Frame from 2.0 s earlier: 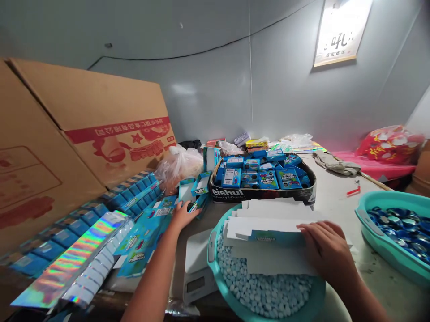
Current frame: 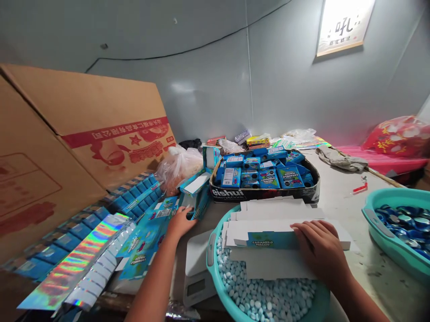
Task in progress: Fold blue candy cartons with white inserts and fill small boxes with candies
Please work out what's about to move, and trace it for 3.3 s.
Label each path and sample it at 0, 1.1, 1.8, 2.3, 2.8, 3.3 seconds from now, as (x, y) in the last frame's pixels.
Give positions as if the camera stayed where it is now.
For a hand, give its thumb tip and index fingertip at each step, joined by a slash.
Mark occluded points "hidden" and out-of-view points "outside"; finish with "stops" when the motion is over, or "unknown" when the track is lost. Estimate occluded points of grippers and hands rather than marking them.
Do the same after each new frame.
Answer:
open blue display box: (195, 188) (198, 197) stops
open blue display box: hidden hidden (175, 188) (194, 181) stops
left hand: (195, 219)/(192, 210) (200, 202)/(193, 202) (183, 198)/(179, 199) (205, 193)/(197, 192) (196, 199)/(191, 191) (194, 197)/(192, 196)

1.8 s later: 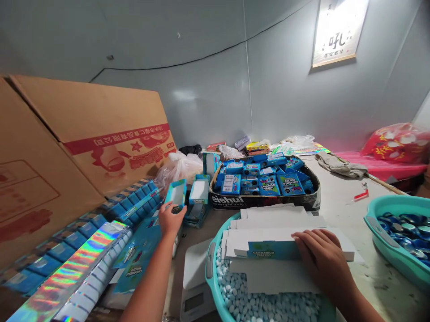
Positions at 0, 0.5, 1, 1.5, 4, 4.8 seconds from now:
blue candy carton with white interior: (282, 243) (283, 243) (283, 243) (282, 244) hidden outside
open blue display box: (175, 195) (194, 188) (196, 188) (194, 190) (194, 199) (194, 199)
left hand: (183, 205)/(178, 206) (205, 200)/(197, 199) (196, 206)/(191, 198) (194, 205)/(192, 203) unknown
right hand: (298, 240)/(293, 240) (298, 240)/(294, 240) (298, 239)/(293, 240) (298, 238)/(293, 240) outside unknown

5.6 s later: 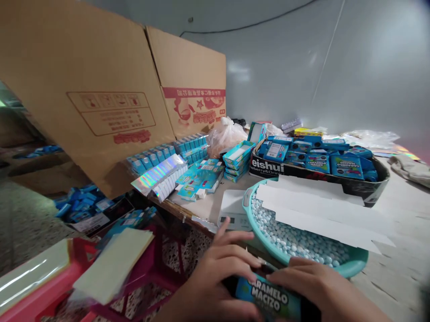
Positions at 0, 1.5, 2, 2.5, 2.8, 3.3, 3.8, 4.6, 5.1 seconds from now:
blue candy carton with white interior: (267, 295) (217, 279) (205, 263) (252, 289) (254, 297) (256, 294) (234, 298) (241, 298) (239, 311)
right hand: (277, 314)/(261, 290) outside (230, 313)/(217, 310) outside (262, 318)/(259, 314) outside outside/(268, 310) outside/(249, 307) outside/(234, 318)

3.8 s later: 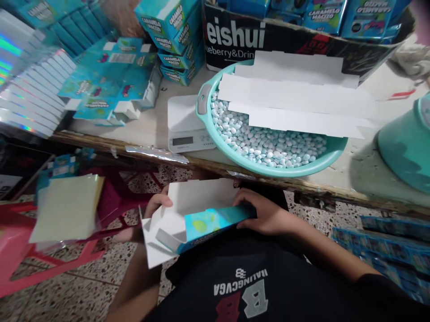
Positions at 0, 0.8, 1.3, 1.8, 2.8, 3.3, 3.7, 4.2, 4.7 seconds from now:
blue candy carton with white interior: (200, 217) (206, 222) (206, 227) (202, 217) (212, 214) (211, 215) (208, 213) (200, 202) (207, 198)
left hand: (128, 230)/(166, 212) (200, 229)/(200, 219) (211, 297)/(198, 256) (178, 237)/(184, 258) (167, 224)/(194, 217) (182, 211)/(195, 214) (179, 211)/(186, 217) (170, 223)/(163, 216) (200, 223)/(198, 221)
right hand: (240, 225)/(236, 210) (211, 263)/(215, 228) (204, 273)/(200, 238) (184, 258)/(181, 233) (189, 243)/(185, 225) (188, 239)/(184, 222) (197, 233)/(200, 209) (207, 207)/(202, 207) (210, 220)/(211, 207)

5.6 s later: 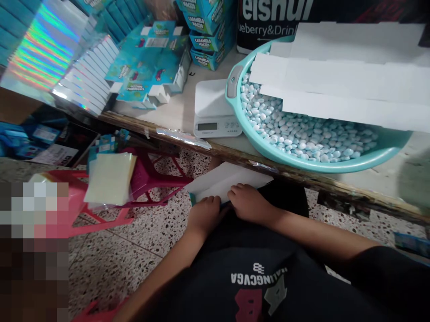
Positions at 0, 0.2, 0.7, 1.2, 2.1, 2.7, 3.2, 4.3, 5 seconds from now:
blue candy carton with white interior: (223, 185) (226, 185) (236, 186) (238, 199) (238, 195) (237, 198) (237, 195) (230, 197) (233, 196)
left hand: (226, 206)/(217, 205) (227, 205)/(216, 204) (226, 211)/(225, 211) (222, 186)/(220, 187) (210, 193)/(218, 187) (217, 193)/(216, 184) (219, 189)/(215, 189) (209, 188)/(207, 189) (209, 186)/(210, 185)
right hand: (232, 204)/(232, 201) (233, 202)/(232, 199) (232, 197)/(231, 198) (238, 190)/(235, 191) (244, 184)/(237, 181) (239, 195)/(236, 190) (237, 181)/(234, 184) (246, 184)/(239, 186) (248, 185)/(242, 187)

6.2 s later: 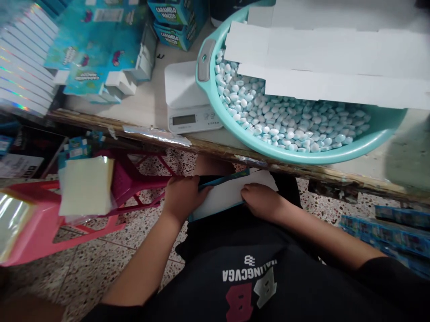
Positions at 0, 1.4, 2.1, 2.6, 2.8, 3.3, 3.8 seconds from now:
blue candy carton with white interior: (227, 192) (221, 188) (212, 193) hidden hidden hidden hidden
left hand: (210, 186)/(196, 186) (219, 203)/(221, 200) (213, 209)/(213, 206) (181, 180)/(173, 112) unknown
right hand: (245, 202)/(244, 201) (234, 200)/(231, 200) (248, 211)/(239, 203) unknown

